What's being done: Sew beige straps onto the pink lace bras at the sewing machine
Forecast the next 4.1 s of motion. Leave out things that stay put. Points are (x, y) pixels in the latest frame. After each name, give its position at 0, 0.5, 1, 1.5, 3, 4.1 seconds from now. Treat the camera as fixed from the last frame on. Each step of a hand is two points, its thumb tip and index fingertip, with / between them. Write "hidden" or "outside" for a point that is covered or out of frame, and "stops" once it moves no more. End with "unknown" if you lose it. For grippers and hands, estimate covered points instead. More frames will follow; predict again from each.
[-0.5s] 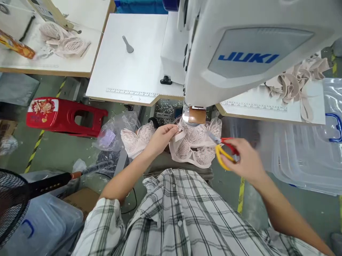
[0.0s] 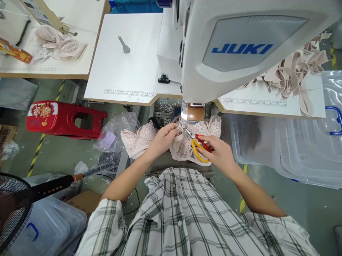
red and yellow handled scissors: (197, 144) (193, 142) (205, 142) (240, 98) (249, 97) (249, 97)
pink lace bra: (192, 144) (190, 144) (193, 142) (199, 142) (204, 128) (201, 127)
left hand: (178, 129)/(180, 135) (180, 126)/(181, 133) (174, 124)/(176, 130) (178, 130)/(183, 131) (192, 115)/(191, 112) (187, 113)/(186, 110)
right hand: (197, 146)/(196, 139) (193, 148)/(193, 138) (204, 145)/(203, 138) (241, 99)/(241, 98) (199, 93)/(203, 97) (199, 94)/(200, 98)

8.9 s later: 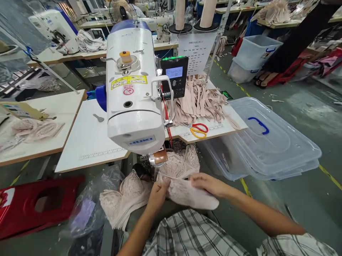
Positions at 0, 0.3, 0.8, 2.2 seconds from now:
pink lace bra: (184, 179) (180, 189) (175, 184) (167, 185)
beige strap: hidden (194, 107) (190, 122) (171, 169)
left hand: (172, 181)/(172, 187) (183, 178)/(175, 189) (169, 175)/(166, 186) (166, 182)/(162, 189)
right hand: (190, 177)/(196, 182) (192, 113)/(191, 113) (183, 130)/(188, 133) (164, 179)/(161, 182)

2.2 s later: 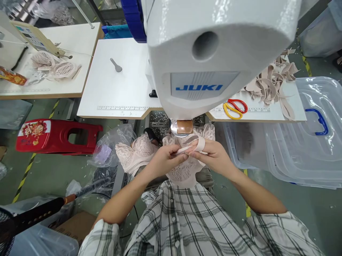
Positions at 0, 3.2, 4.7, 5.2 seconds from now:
pink lace bra: (188, 158) (197, 140) (198, 140) (193, 141)
beige strap: (197, 143) hidden hidden (189, 131)
left hand: (187, 155)/(180, 160) (180, 134)/(185, 130) (189, 137)/(189, 125) (182, 133)/(175, 125)
right hand: (188, 152)/(183, 154) (185, 106)/(184, 104) unknown

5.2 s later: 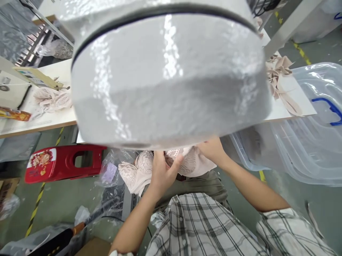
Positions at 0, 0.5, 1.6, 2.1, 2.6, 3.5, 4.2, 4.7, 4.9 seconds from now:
pink lace bra: (192, 161) (191, 158) hidden hidden (193, 187) (203, 167) (185, 168) (181, 168) (184, 165)
beige strap: (186, 151) (184, 150) hidden hidden (137, 201) hidden (169, 173) (164, 173) (167, 170)
right hand: (188, 132)/(188, 131) (184, 145)/(190, 141) unknown

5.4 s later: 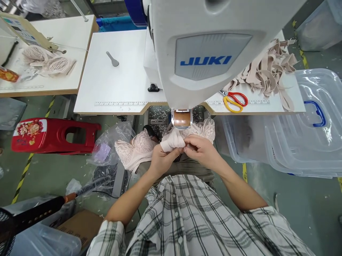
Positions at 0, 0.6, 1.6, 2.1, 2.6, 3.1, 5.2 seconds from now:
pink lace bra: (188, 137) (187, 136) (192, 135) (185, 137) (178, 128) (182, 127) hidden
beige strap: (172, 143) (175, 140) (180, 138) (180, 129) (181, 119) (178, 118) hidden
left hand: (185, 147)/(184, 148) (183, 143)/(182, 146) (192, 141)/(186, 146) (173, 140)/(177, 132) (178, 143)/(183, 124) (176, 134)/(185, 120) (181, 131)/(183, 117)
right hand: (185, 148)/(186, 151) (193, 141)/(192, 140) (190, 142)/(190, 146) (194, 141)/(192, 142) (191, 119)/(199, 121) (190, 116)/(187, 118) unknown

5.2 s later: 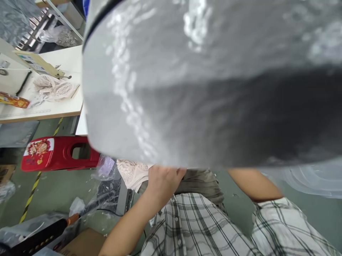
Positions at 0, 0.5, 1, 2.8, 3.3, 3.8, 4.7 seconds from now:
red and yellow handled scissors: (240, 119) (240, 119) (240, 119) (240, 119) (236, 116) (214, 186) (194, 182)
pink lace bra: hidden (189, 159) (191, 158) (212, 162) (201, 167) (186, 169) (181, 167)
beige strap: hidden (158, 157) (168, 152) hidden hidden hidden hidden
left hand: (180, 160)/(181, 144) (179, 160)/(178, 146) (183, 162)/(166, 141) (196, 170)/(192, 178) (184, 171)/(180, 176) (176, 165)/(176, 176) (171, 167)/(170, 176)

